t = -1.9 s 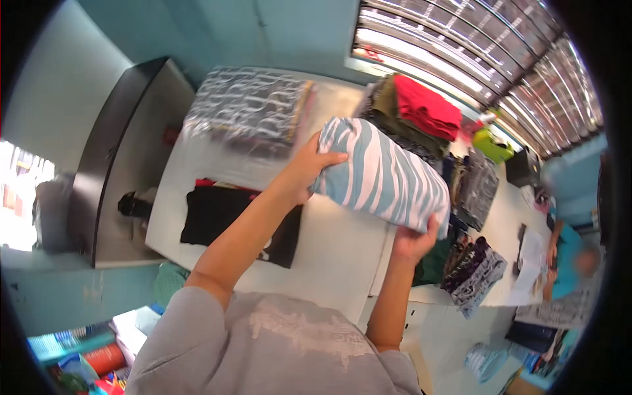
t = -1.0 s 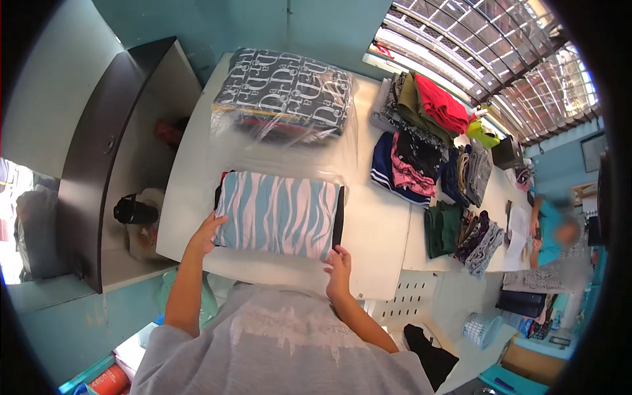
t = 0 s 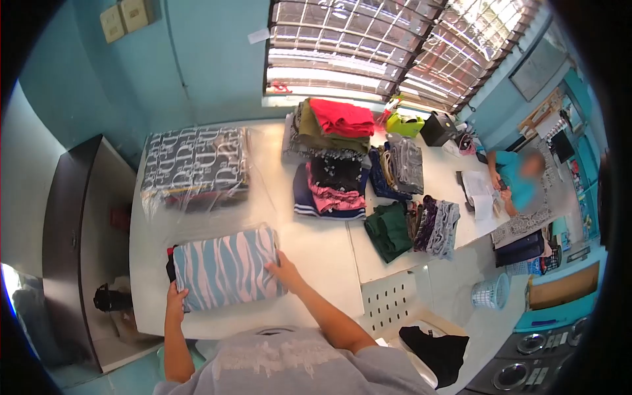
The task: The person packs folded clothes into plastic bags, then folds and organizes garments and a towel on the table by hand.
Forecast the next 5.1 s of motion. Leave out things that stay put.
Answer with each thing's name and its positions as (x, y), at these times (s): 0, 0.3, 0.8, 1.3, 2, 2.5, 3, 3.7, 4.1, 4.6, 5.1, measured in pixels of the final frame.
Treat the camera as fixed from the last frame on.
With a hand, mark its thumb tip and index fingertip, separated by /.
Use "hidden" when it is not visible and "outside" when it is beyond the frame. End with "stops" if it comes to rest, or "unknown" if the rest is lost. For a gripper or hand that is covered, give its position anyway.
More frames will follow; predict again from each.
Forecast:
blue and pink striped garment: (227, 269) (219, 255) stops
red and olive folded garments: (338, 120) (338, 120) (338, 120) (336, 119) (339, 119) (341, 119) (340, 117) (340, 121) (342, 117) (346, 114) (366, 179)
left hand: (187, 291)/(181, 278) (164, 266)/(158, 258) (279, 170)/(280, 162) (295, 136)/(288, 138) (305, 124)/(303, 126) (296, 123)/(297, 118) (313, 122)/(317, 113) (312, 134)/(302, 136) (327, 112)/(327, 116) (329, 111)/(336, 116) (329, 168)/(354, 169)
right hand: (268, 264)/(275, 251) (308, 236)/(306, 227) (347, 134)/(356, 117) (324, 132)/(336, 109) (323, 131)/(328, 114) (326, 125)/(330, 114) (329, 121)/(330, 115) (328, 121)/(331, 115) (328, 132)/(333, 114) (352, 120)/(357, 108) (361, 198)/(362, 180)

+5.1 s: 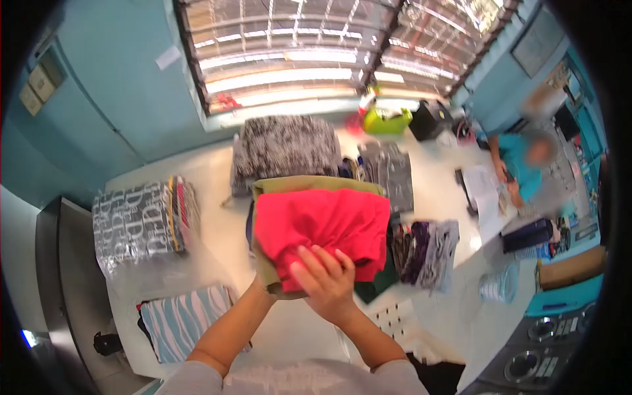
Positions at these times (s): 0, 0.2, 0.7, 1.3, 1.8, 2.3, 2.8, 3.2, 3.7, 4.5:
red and olive folded garments: (319, 233) (320, 283) (310, 302) stops
left hand: (265, 228)/(300, 224) (270, 287)/(290, 282) (247, 267)/(242, 250) (262, 172)/(268, 153) (266, 184)/(276, 154) (266, 152)/(266, 137) (240, 175)/(239, 176) (242, 159)/(244, 162) (254, 172)/(258, 172) (267, 142)/(267, 136)
right hand: (302, 278)/(294, 261) (294, 328)/(285, 322) (306, 291)/(307, 274) (315, 169)/(309, 156) (311, 175)/(302, 150) (285, 162)/(279, 145) (267, 182)/(259, 156) (270, 166)/(264, 147) (269, 178)/(258, 153) (258, 191)/(253, 187)

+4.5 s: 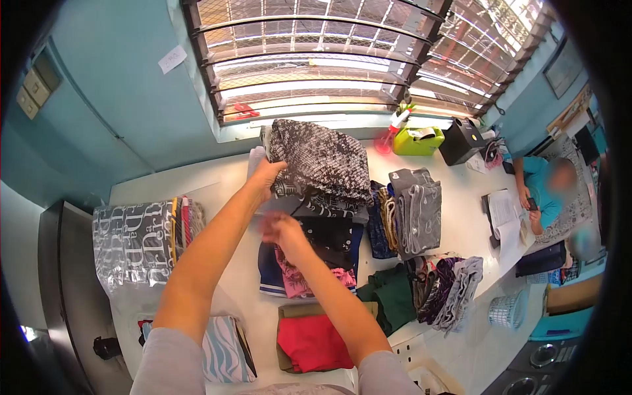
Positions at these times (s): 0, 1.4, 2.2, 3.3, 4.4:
black and white speckled garment: (320, 164) (187, 356) (189, 349) stops
left hand: (288, 164)/(287, 156) (152, 370)/(155, 356) (159, 383)/(133, 365) (167, 385)/(167, 375) (194, 328)/(189, 318)
right hand: (274, 221)/(269, 215) (224, 362)/(218, 344) outside/(199, 383) (218, 393)/(194, 386) (251, 332)/(246, 328)

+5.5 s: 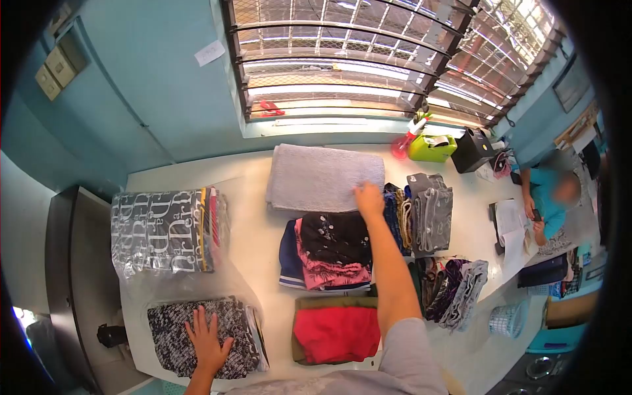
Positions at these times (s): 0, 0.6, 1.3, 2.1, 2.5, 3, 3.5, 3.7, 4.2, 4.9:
light grey folded towel: (326, 179) (328, 180) (332, 167) (242, 387) (175, 353) (182, 354) (189, 349) (202, 343) stops
left hand: (232, 338)/(214, 315) (232, 338)/(215, 315) (230, 338)/(212, 316) (139, 389)/(158, 365) (124, 355)/(126, 333) (129, 357)/(121, 332) (139, 336)/(137, 326) (143, 328)/(144, 321) (150, 320)/(149, 312) (137, 301)/(139, 302)
right hand: (355, 191)/(366, 186) (368, 176)/(369, 179) (361, 134)/(368, 117) unknown

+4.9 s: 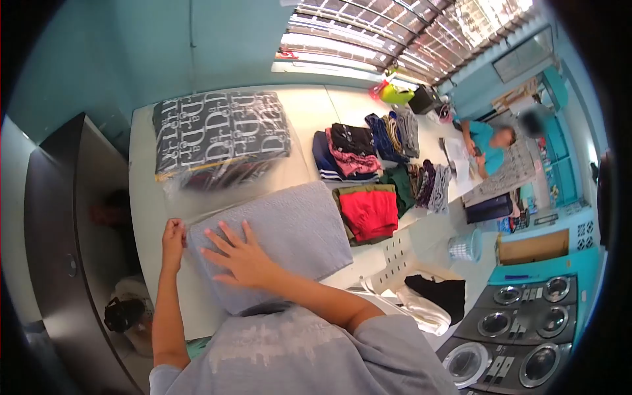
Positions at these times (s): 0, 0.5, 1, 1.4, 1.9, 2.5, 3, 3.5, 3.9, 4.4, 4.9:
clear plastic bag with folded clothes: (222, 143) (232, 145) (236, 142) (234, 143) (225, 143) stops
black and pink folded garments: (353, 149) (353, 149) (353, 149) (353, 149) (353, 149) (353, 149) (347, 151) (347, 156) (347, 112) (328, 109) (328, 109)
navy shorts with white stripes: (326, 161) (326, 161) (326, 161) (326, 161) (326, 161) (326, 161) (326, 161) (326, 161) (326, 161) (326, 161) (345, 154)
left hand: (182, 225)/(183, 226) (223, 248)/(221, 233) (238, 203)/(239, 195) (275, 202)/(283, 186) (305, 178)/(305, 176) (341, 183)/(337, 170) (362, 177)/(362, 163) (357, 191)/(359, 170) (375, 183)/(374, 170) (336, 162)/(323, 150) (335, 159)/(323, 158)
right hand: (222, 276)/(206, 251) (241, 263)/(233, 244) (290, 264)/(288, 239) (313, 249)/(313, 225) (308, 255)/(305, 232) (372, 195)/(370, 190) (349, 130)/(351, 121) (359, 148)/(347, 138) (370, 99)/(359, 92) (374, 129)/(372, 125) (368, 161)/(367, 164)

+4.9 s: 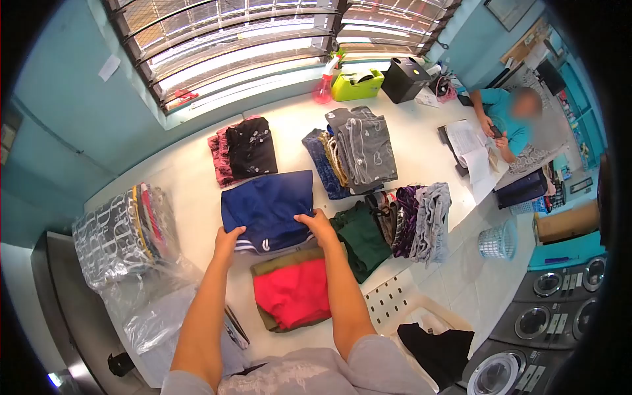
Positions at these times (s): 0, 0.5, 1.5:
navy shorts with white stripes: (269, 210) (215, 285) (170, 345)
left hand: (244, 228)/(235, 226) (174, 317)/(164, 281) (141, 362)/(132, 343)
right hand: (297, 216)/(309, 211) (267, 286)/(268, 249) (189, 352)/(190, 325)

